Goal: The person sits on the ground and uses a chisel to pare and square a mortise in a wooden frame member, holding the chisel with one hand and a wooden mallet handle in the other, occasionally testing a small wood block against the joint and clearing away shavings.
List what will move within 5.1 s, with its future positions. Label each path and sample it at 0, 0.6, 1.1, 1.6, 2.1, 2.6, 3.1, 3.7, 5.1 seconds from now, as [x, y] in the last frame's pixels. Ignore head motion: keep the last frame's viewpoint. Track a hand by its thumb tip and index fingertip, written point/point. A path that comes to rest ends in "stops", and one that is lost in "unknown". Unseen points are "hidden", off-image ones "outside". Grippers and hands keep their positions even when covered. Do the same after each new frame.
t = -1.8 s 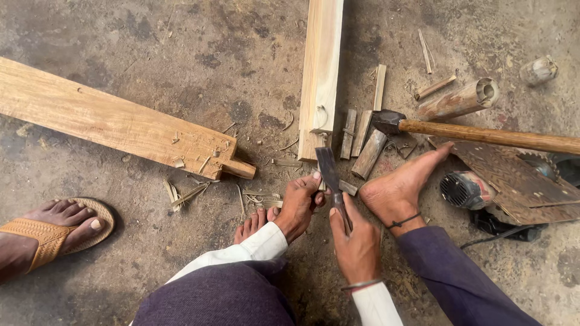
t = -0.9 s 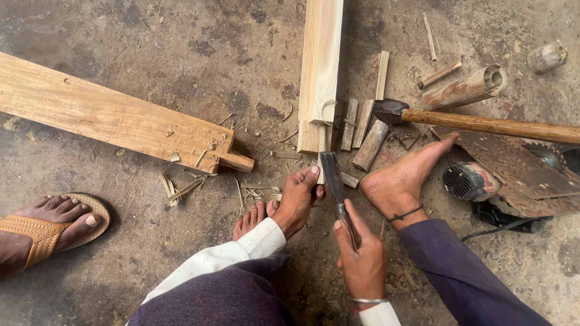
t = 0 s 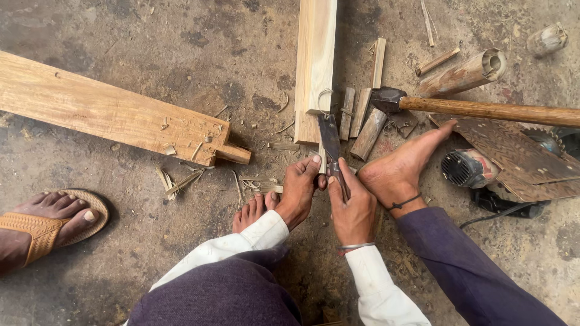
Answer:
wide chisel with dark wooden handle: [334, 163] [333, 170] [331, 169] [341, 175] [335, 167] [334, 161] [330, 158] [347, 186] [339, 191]
thin bamboo peg: [322, 149] [318, 148] [319, 149] [317, 141] [315, 143] [316, 143] [315, 140] stops
left hand: [320, 150]/[331, 161] [317, 151]/[328, 165] [319, 151]/[330, 162] [321, 150]/[325, 162] [316, 148]/[321, 159] [316, 146]/[317, 158] [318, 147]/[321, 159] [311, 153]/[323, 158] [316, 149]/[325, 162]
right hand: [335, 195]/[343, 172] [333, 192]/[341, 170] [329, 183]/[337, 160] [339, 194]/[347, 173] [335, 192]/[344, 169] [331, 180]/[340, 160] [330, 179]/[339, 160] [346, 213]/[355, 188] [339, 207]/[348, 182]

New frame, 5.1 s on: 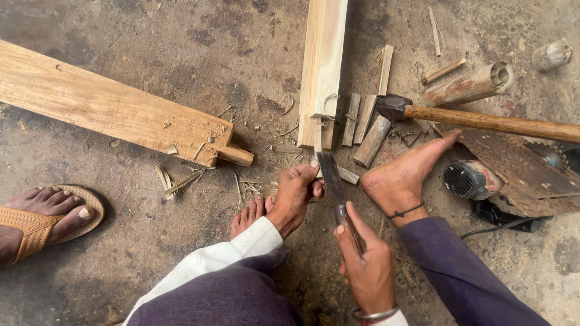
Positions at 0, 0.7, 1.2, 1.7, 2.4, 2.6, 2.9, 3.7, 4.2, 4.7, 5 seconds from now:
wide chisel with dark wooden handle: [340, 202] [339, 197] [333, 209] [335, 207] [334, 191] [333, 204] [331, 198] [332, 168] [348, 172] [335, 176] [334, 170]
right hand: [339, 219]/[349, 193] [339, 228]/[349, 203] [333, 231]/[344, 207] [337, 234]/[347, 208] [332, 217]/[341, 192] [333, 214]/[341, 191] [332, 217]/[342, 193] [332, 189]/[340, 170] [346, 192]/[349, 172] [333, 202]/[340, 181] [333, 192]/[341, 173]

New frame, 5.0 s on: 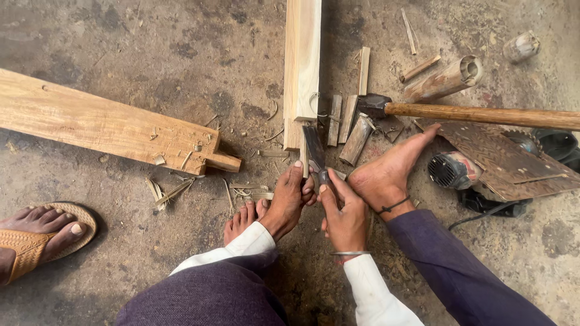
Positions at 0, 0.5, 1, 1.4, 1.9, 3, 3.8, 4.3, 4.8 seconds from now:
wide chisel with dark wooden handle: [323, 170] [317, 168] [322, 191] [329, 190] [329, 208] [333, 215] [329, 211] [327, 199] [323, 213]
left hand: [298, 157]/[313, 169] [298, 153]/[312, 168] [306, 161]/[310, 170] [301, 161]/[313, 167] [306, 163]/[312, 165] [307, 163]/[313, 169] [310, 162]/[315, 167] [303, 161]/[306, 169] [300, 165]/[304, 171]
right hand: [323, 192]/[330, 173] [317, 187]/[323, 168] [324, 207]/[332, 185] [330, 212]/[336, 189] [333, 231]/[341, 202] [330, 239]/[340, 214] [331, 222]/[337, 197] [331, 225]/[337, 200] [323, 230]/[330, 207]

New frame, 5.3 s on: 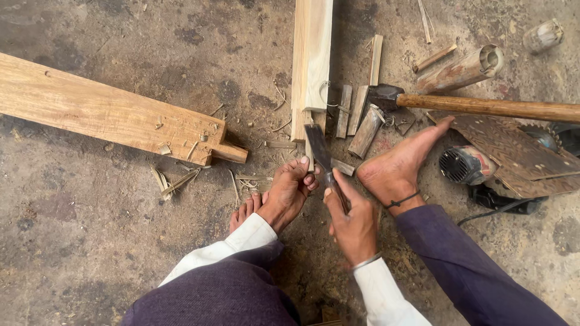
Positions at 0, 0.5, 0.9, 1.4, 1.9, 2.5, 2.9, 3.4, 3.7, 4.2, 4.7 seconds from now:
wide chisel with dark wooden handle: [328, 172] [330, 181] [329, 182] [329, 174] [327, 186] [330, 172] [331, 160] [329, 163] [332, 163] [335, 178] [337, 163]
left hand: [307, 152]/[313, 160] [307, 151]/[314, 157] [305, 150]/[312, 157] [309, 151]/[315, 158] [307, 151]/[315, 157] [311, 149]/[318, 156] [317, 149]/[323, 156] stops
right hand: [329, 205]/[337, 180] [330, 193]/[336, 169] [330, 201]/[335, 176] [326, 199]/[332, 173] [326, 197]/[333, 173] [328, 185]/[334, 160] [331, 177]/[336, 157] [326, 181]/[333, 160] [332, 186]/[339, 164] [333, 189]/[340, 165] [341, 179]/[343, 163]

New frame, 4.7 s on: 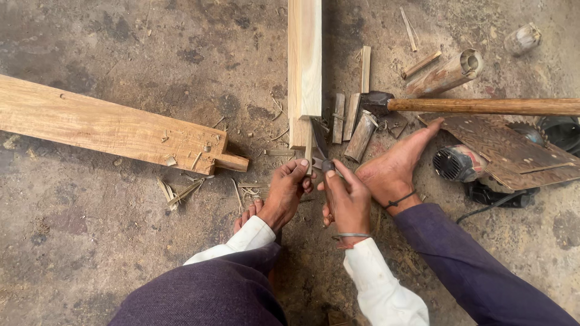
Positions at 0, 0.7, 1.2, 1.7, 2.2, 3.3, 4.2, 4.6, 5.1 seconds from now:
wide chisel with dark wooden handle: [327, 164] [323, 167] [332, 163] [346, 144] [335, 149] hidden hidden hidden hidden
thin bamboo peg: [308, 148] [306, 148] [307, 143] [258, 127] outside outside outside outside outside
left hand: [308, 152]/[315, 159] [307, 154]/[315, 157] [317, 166]/[312, 160] [261, 148]/[265, 153] outside/[22, 175] outside outside outside outside
right hand: [332, 179]/[333, 164] [321, 185]/[329, 165] [334, 182]/[334, 169] [333, 158]/[336, 146] [354, 136]/[362, 125] [247, 193]/[258, 181] [167, 206]/[184, 197] unknown

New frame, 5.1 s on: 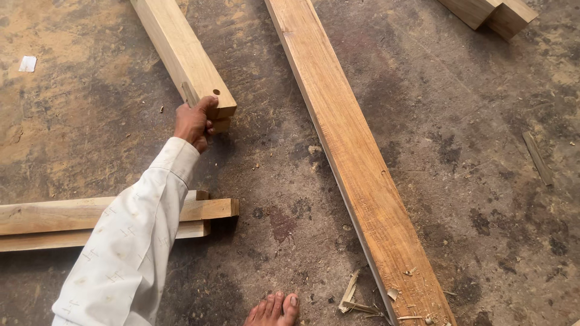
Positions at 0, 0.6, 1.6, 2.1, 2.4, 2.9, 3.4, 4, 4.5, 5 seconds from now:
thin bamboo peg: [190, 100] [235, 180] hidden [240, 143] [240, 143] [259, 139] outside outside outside outside
pale mortised beam with drilled hole: [177, 45] [202, 88] stops
left hand: [220, 90]/[214, 97] [253, 160]/[251, 164] [251, 131]/[254, 130] [240, 147]/[246, 120] [243, 144]/[246, 124] [241, 110]/[264, 100] outside outside outside outside

